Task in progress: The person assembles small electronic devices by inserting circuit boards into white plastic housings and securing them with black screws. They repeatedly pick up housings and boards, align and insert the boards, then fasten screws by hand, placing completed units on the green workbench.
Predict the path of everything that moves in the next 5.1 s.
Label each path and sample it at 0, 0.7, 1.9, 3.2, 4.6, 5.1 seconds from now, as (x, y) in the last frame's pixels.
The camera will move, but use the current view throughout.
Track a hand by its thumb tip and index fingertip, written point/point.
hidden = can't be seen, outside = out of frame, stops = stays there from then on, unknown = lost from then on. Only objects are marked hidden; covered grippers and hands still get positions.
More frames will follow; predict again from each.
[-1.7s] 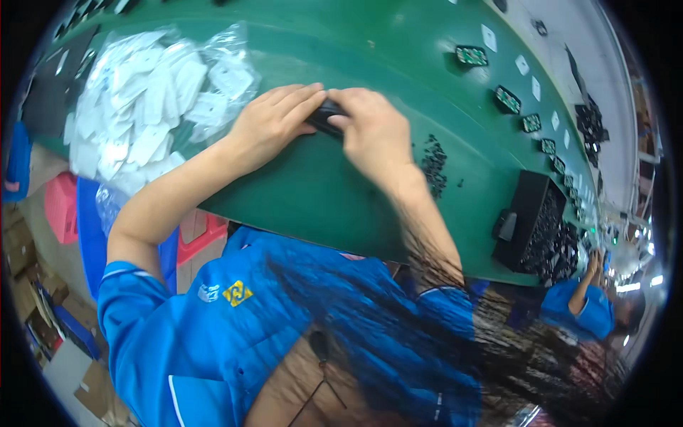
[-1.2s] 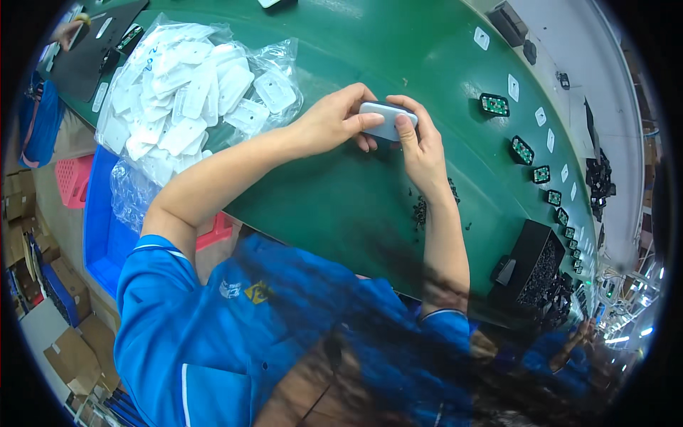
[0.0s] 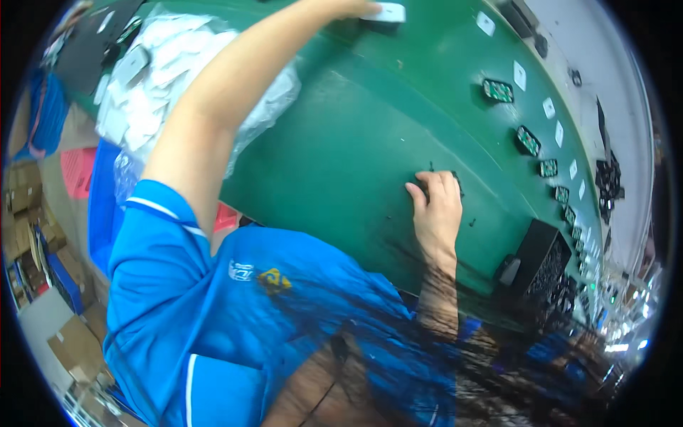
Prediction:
black device with white cover: (384, 15) (364, 4) stops
white plastic cover: hidden hidden (314, 130) (394, 190) (395, 193) (394, 200)
left hand: (375, 6)/outside (236, 86)/(224, 63) (313, 114)/(323, 101) (396, 209)/(400, 173) (377, 199)/(375, 194) (381, 211)/(379, 204)
right hand: (412, 187)/(420, 178) (428, 178)/(430, 166) (451, 188)/(455, 185) (420, 178)/(426, 177) (396, 203)/(424, 183) (392, 207)/(408, 202)

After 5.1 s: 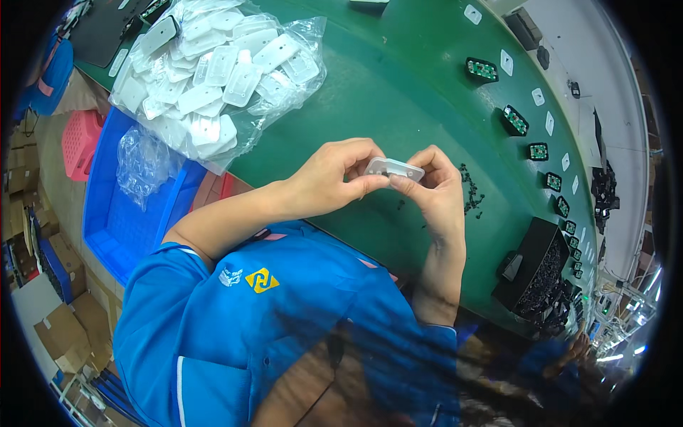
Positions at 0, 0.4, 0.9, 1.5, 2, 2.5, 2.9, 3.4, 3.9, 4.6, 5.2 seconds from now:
white plastic cover: (394, 169) (389, 163) (395, 166) (416, 159) (407, 99) (409, 95) (410, 97) (383, 99) hidden hidden (437, 92)
black housing with circuit board: (481, 69) (481, 69) (481, 69) (481, 69) (484, 62) (458, 97) (457, 126) (409, 101) (397, 105) (418, 98) (430, 105)
left hand: (381, 179)/(379, 173) (380, 166)/(377, 163) (382, 170)/(380, 166) (384, 143)/(391, 139) (386, 83)/(387, 80) (393, 135)/(388, 86) (382, 113)/(401, 84) (370, 101)/(398, 83) (365, 111)/(394, 96) (398, 97)/(402, 80) (422, 85)/(410, 83)
right hand: (392, 174)/(407, 171) (414, 172)/(425, 166) (392, 181)/(410, 169) (409, 160)/(417, 158) (473, 79)/(482, 65) (452, 99)/(451, 85) (455, 143)/(466, 119) (430, 125)/(427, 97) (421, 125)/(409, 99) (427, 98)/(422, 77) (449, 89)/(439, 73)

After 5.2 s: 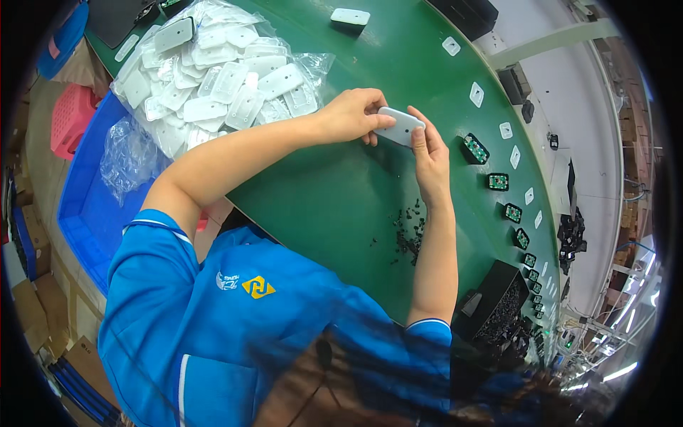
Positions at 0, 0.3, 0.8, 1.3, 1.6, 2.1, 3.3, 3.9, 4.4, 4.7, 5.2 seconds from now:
white plastic cover: (399, 126) (397, 130) (407, 69) (396, 62) (393, 60) (409, 8) stops
black housing with circuit board: (397, 139) (394, 143) (401, 82) (386, 73) (387, 72) (379, 27) stops
black housing with circuit board: (475, 148) (475, 148) (475, 148) (465, 141) (468, 145) (459, 163) (440, 38) (430, 29) (415, 15) (394, 15) (403, 10)
black housing with circuit board: (497, 181) (497, 181) (497, 181) (497, 181) (497, 181) (497, 181) (497, 181) (497, 181) (497, 181) (497, 181) (460, 160)
white plastic cover: (451, 46) (451, 46) (451, 46) (451, 46) (451, 46) (451, 40) hidden hidden (424, 5) (401, 5) outside
left hand: (393, 121)/(383, 119) (388, 125)/(379, 123) (397, 65)/(384, 67) (375, 63)/(360, 52) (382, 53)/(377, 28) (448, 52)/(427, 31) (403, 34)/(432, 40) (400, 44)/(419, 33) (388, 13)/(383, 16) (380, 6)/(371, 10) (429, 43)/(408, 25)
right hand: (416, 125)/(410, 111) (402, 131)/(403, 115) (457, 133)/(452, 125) (458, 156)/(471, 140) (469, 147)/(479, 137) (453, 174)/(468, 163) (440, 54)/(442, 43) (421, 43)/(424, 37) (424, 13)/(426, 15) (491, 129)/(492, 131) (462, 158)/(473, 142)

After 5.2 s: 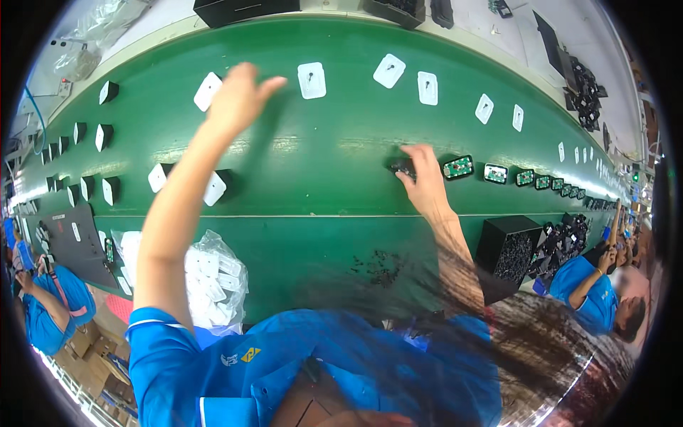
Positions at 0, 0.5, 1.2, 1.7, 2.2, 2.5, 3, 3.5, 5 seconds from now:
black housing with circuit board: (403, 168) (395, 145) (327, 123) (326, 122) (315, 120) (290, 121) (284, 122) (291, 115) (291, 115)
black housing with circuit board: (458, 168) (458, 168) (458, 168) (458, 168) (458, 168) (445, 168) (437, 159) (441, 154) (388, 131)
white plastic cover: (312, 80) (317, 78) (309, 131) (311, 119) (313, 108) (284, 110) (276, 112) (282, 111) (282, 111)
left hand: (279, 81)/(246, 75) (321, 97)/(305, 78) (291, 132)/(319, 107) (296, 140)/(321, 115) (299, 106)/(294, 104) (274, 107)/(267, 107) (270, 109)/(255, 105) (371, 81)/(348, 61) (370, 144)/(369, 119)
right hand: (401, 173)/(404, 150) (392, 155)/(412, 122) (346, 134)/(335, 109) (342, 136)/(331, 113) (415, 136)/(413, 105) (438, 180)/(446, 151) (435, 153)/(442, 143) (443, 165)/(453, 148) (383, 132)/(380, 114)

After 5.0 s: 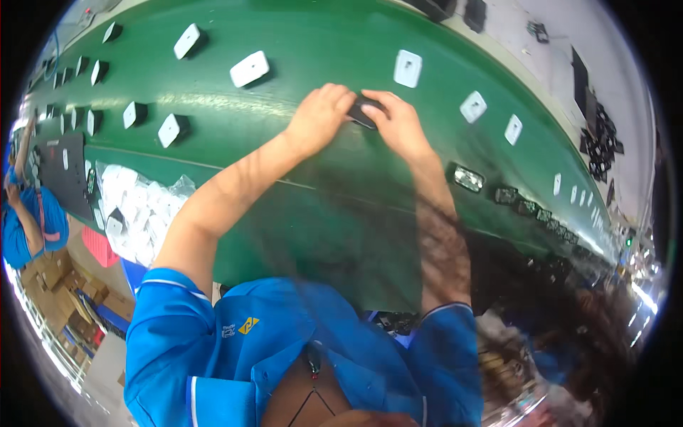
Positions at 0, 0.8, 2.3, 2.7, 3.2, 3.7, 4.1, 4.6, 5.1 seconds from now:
black housing with circuit board: (366, 111) (291, 113) (297, 107) stops
black housing with circuit board: (467, 178) (451, 164) (419, 124) (401, 117) (403, 114) (388, 88) (377, 100) (396, 99) (396, 99)
black housing with circuit board: (507, 195) (507, 195) (507, 195) (507, 195) (507, 195) (507, 195) (496, 186) (476, 171) (479, 148)
white plastic cover: (407, 68) (407, 68) (400, 117) (396, 112) (391, 106) (387, 101) (371, 87) (392, 91) (392, 91)
white plastic cover: (473, 107) (473, 107) (473, 107) (473, 107) (473, 107) (473, 107) (473, 107) (462, 96) (456, 134)
left hand: (348, 121)/(353, 96) (269, 109)/(250, 96) (377, 115)/(403, 95) (359, 116)/(397, 101) (380, 123)/(399, 97) (378, 99)/(364, 94) (353, 82)/(333, 61) (447, 101)/(434, 75) (434, 124)/(458, 114)
right hand: (363, 112)/(366, 94) (442, 159)/(451, 150) (424, 137)/(428, 117) (404, 129)/(408, 107) (403, 116)/(406, 101) (436, 129)/(437, 118) (487, 190)/(501, 171) (475, 169)/(483, 165) (469, 160)/(481, 144)

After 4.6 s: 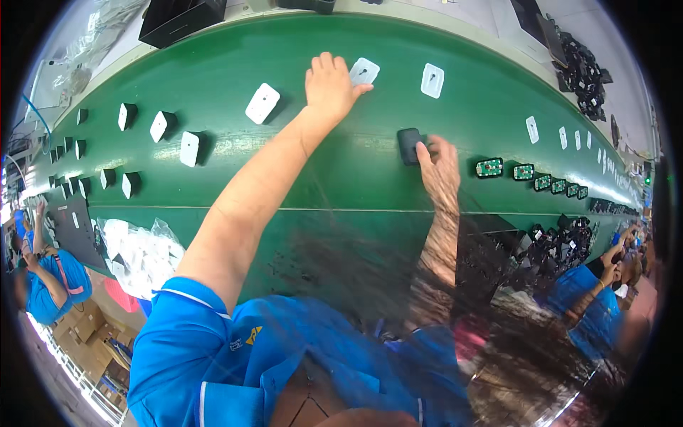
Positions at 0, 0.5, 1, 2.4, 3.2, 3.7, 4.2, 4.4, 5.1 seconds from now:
black housing with circuit board: (410, 146) (390, 121) (371, 115) (380, 105) (347, 88) (353, 87) stops
black housing with circuit board: (489, 168) (489, 168) (489, 168) (489, 168) (479, 156) (480, 152) (449, 124) (434, 120) (436, 118)
white plastic cover: (364, 73) (364, 114) hidden (379, 119) (343, 75) stops
white plastic cover: (432, 80) (432, 80) (432, 80) (432, 80) (432, 80) (426, 77) (427, 119) (419, 122) hidden
left hand: (361, 84)/(337, 65) (348, 113)/(368, 93) (334, 122)/(366, 107) (365, 123)/(365, 99) (333, 72)/(312, 56) (424, 89)/(405, 68) (405, 109)/(429, 96) (397, 115)/(428, 104) (413, 133)/(422, 103)
right hand: (417, 146)/(431, 138) (397, 137)/(404, 114) (384, 125)/(379, 104) (374, 108)/(375, 92) (465, 160)/(480, 153) (474, 158)/(486, 150) (452, 138)/(455, 118) (442, 131)/(439, 113) (434, 118)/(429, 103)

